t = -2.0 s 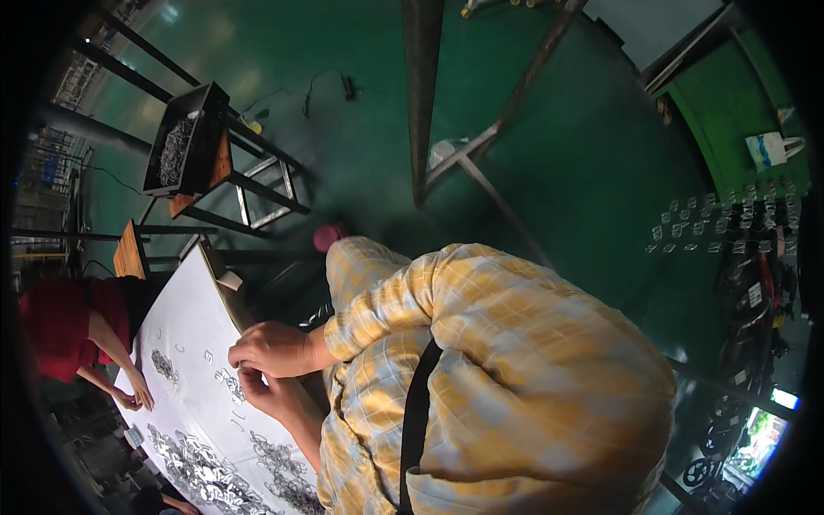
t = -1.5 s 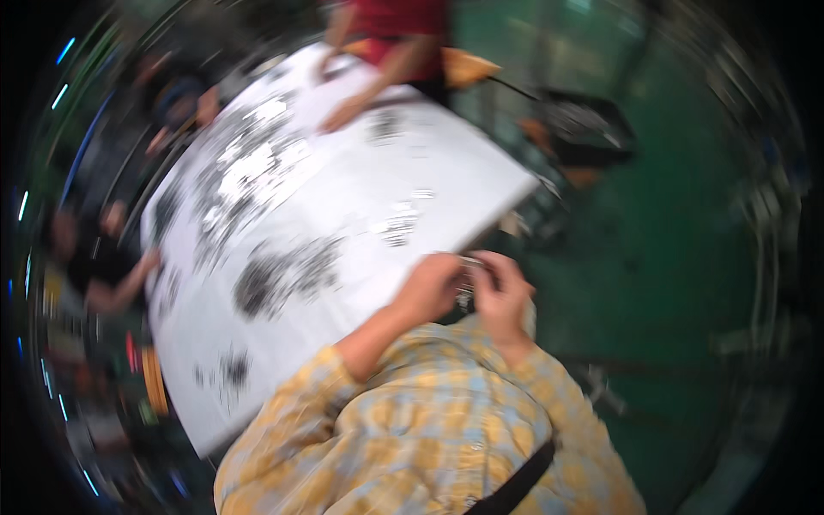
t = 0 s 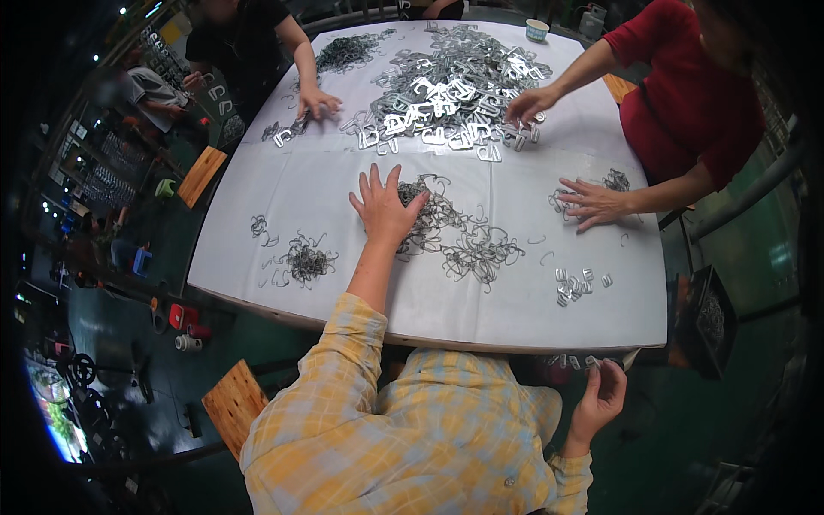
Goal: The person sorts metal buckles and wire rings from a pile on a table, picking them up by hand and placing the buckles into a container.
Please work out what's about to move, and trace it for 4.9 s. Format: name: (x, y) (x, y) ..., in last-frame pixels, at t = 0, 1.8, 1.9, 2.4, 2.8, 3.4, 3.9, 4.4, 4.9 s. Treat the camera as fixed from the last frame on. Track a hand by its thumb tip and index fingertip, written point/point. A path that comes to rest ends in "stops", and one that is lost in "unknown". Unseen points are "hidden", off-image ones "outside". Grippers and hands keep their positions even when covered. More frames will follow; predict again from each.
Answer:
chain of linked metal buckles and wire hooks: (575, 362) (569, 358) (571, 355) (572, 356) (567, 361) (566, 348) (576, 346) (577, 356) (578, 354)
small silver buckle: hidden hidden hidden hidden (581, 284) (584, 333) (583, 342) hidden hidden
bent wire hook: hidden (560, 308) (577, 336) (580, 346) hidden hidden hidden hidden hidden
bent wire hook: (537, 241) (537, 241) (537, 241) (537, 241) (537, 241) (537, 241) (537, 241) (537, 242) (565, 283)
left hand: (424, 198)/(402, 175) (557, 310)/(554, 307) (568, 342)/(566, 336) (572, 351)/(573, 347) (564, 357)/(566, 354) (562, 342)/(567, 339) (564, 352)/(569, 346) (530, 259)/(531, 257) (544, 253)/(542, 252)
right hand: (595, 370)/(604, 363) (579, 362)/(589, 353) (582, 359)/(592, 351) (581, 359)/(593, 349) (577, 292)/(587, 285) (589, 332)/(588, 315) (589, 345)/(593, 323) (590, 359)/(597, 335) (584, 356)/(601, 335)

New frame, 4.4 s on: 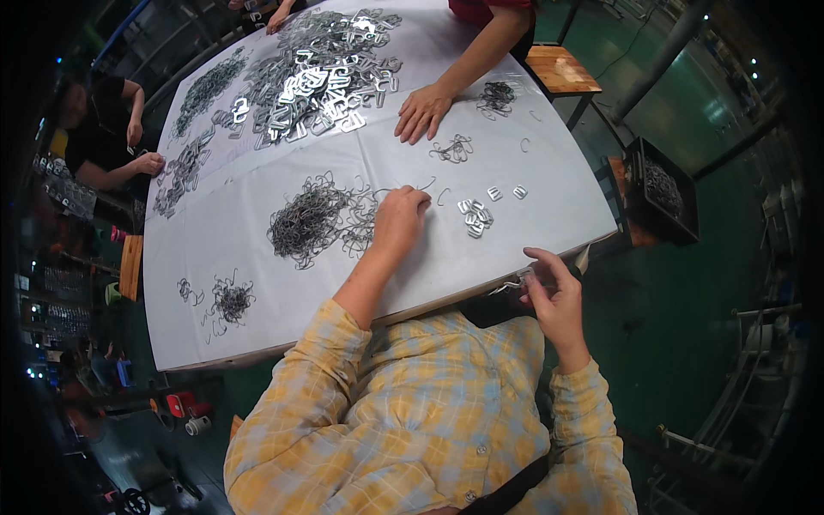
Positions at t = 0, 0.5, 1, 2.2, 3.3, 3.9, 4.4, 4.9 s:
small silver buckle: (519, 193) (519, 193) (519, 193) (517, 197) (525, 274) hidden hidden hidden
bent wire hook: (427, 185) (469, 215) (520, 253) hidden hidden hidden hidden hidden
left hand: (429, 205)/(429, 203) (441, 193)/(440, 193) (508, 269)/(509, 263) (492, 285)/(497, 283) (498, 289)/(503, 283) (439, 198)/(438, 200) (441, 197)/(440, 200) (465, 222)/(461, 223)
right hand: (530, 280)/(525, 253) (523, 278)/(531, 251) (519, 270)/(529, 245) (505, 199)/(510, 192) (528, 284)/(535, 251) (525, 284)/(535, 253) (526, 287)/(538, 257) (522, 290)/(531, 260)

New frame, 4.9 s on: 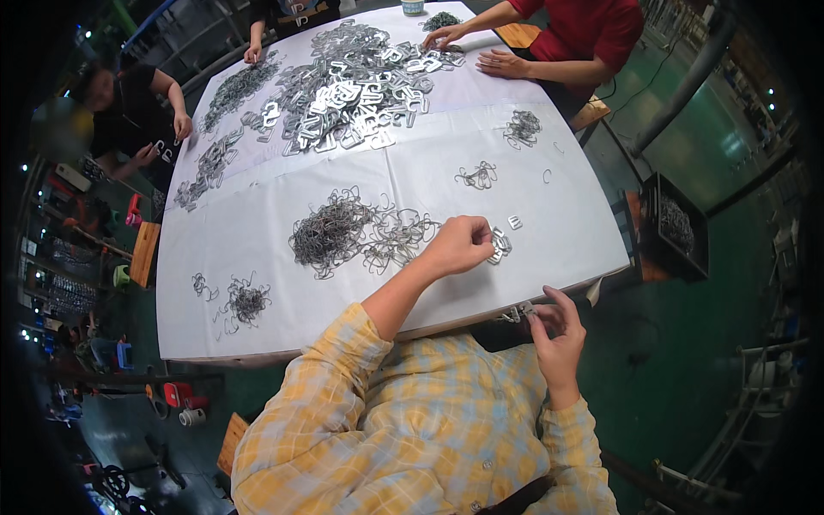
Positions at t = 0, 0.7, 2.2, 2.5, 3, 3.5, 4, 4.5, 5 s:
small silver buckle: hidden hidden (516, 245) (530, 262) (547, 277) (543, 284) (546, 285) (535, 303) (531, 304)
left hand: (485, 248)/(480, 248) (521, 304)/(519, 301) (517, 328)/(519, 327) (513, 316)/(515, 314) (517, 312)/(517, 309) (522, 315)/(523, 309) (519, 312)/(519, 307) (516, 316)/(516, 309) (511, 315)/(513, 306)
right hand: (534, 318)/(545, 289) (533, 315)/(545, 287) (515, 243)/(517, 238) (536, 263)/(534, 252) (548, 272)/(546, 269) (545, 279)/(545, 273) (537, 292)/(547, 267) (534, 313)/(531, 276) (538, 313)/(541, 282)

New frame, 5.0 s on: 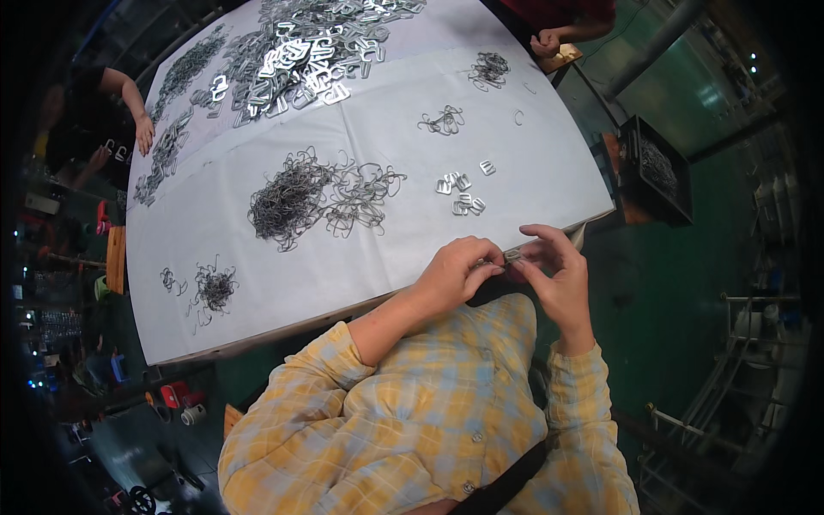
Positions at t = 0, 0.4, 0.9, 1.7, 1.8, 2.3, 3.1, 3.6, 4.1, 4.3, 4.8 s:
small silver buckle: (487, 167) (487, 167) (487, 167) (487, 167) (487, 167) (487, 167) (497, 180) (496, 234) (510, 245) (509, 244) hidden
bent wire hook: hidden hidden (381, 153) (510, 247) (511, 247) hidden hidden hidden hidden hidden hidden
left hand: (491, 268)/(493, 258) (362, 165)/(363, 167) (372, 162)/(371, 162) (495, 257)/(493, 249) (493, 257)/(492, 248) (491, 264)/(494, 258) (510, 275)/(502, 269) (491, 260)/(492, 252) (493, 263)/(493, 258) (494, 263)/(493, 256) (363, 164)/(359, 162)

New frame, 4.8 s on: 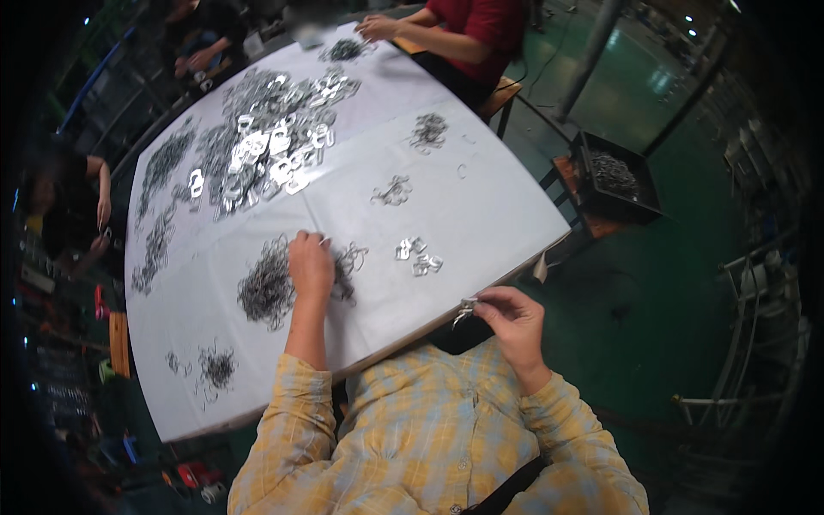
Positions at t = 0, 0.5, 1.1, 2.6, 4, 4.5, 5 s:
chain of linked metal buckles and wire hooks: (465, 310) (473, 307) (472, 312) (511, 328) (479, 349) (476, 346) (473, 343)
bent wire hook: hidden hidden (369, 237) (514, 296) hidden hidden hidden
left hand: (331, 244)/(327, 242) (308, 233)/(309, 235) (368, 246)/(364, 246) (503, 305)/(507, 301) (460, 337)/(469, 334) (468, 357)/(478, 354) (461, 343)/(469, 341)
right hand: (477, 305)/(479, 293) (479, 304)/(480, 290) (479, 306)/(480, 292) (510, 309)/(516, 288) (494, 269)/(495, 261) (443, 268)/(448, 253) (440, 273)/(443, 262)

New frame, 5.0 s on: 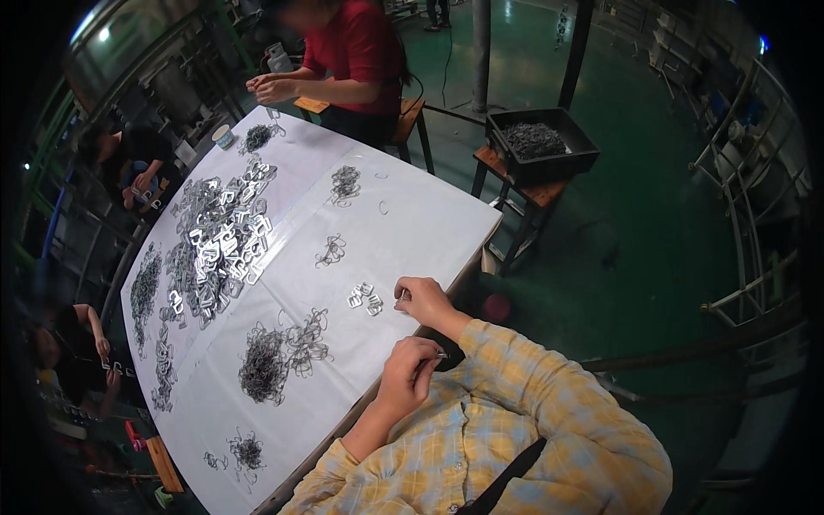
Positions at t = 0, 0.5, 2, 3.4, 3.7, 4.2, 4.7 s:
chain of linked metal buckles and wire hooks: (439, 357) (440, 339) (444, 332) (441, 333) (431, 342) (424, 347) (436, 345)
small silver buckle: (403, 300) (434, 326) hidden hidden hidden hidden hidden
left hand: (430, 361)/(433, 357) (436, 347)/(433, 341) (277, 320)/(280, 322) (433, 330)/(430, 326) (424, 345)/(422, 339) (413, 347)/(411, 342) (415, 341)/(413, 335)
right hand: (400, 305)/(398, 295) (443, 326)/(436, 317) (457, 328)/(452, 315) (449, 330)/(445, 311) (422, 307)/(418, 299) (378, 297)/(383, 293) (391, 285)/(387, 285)

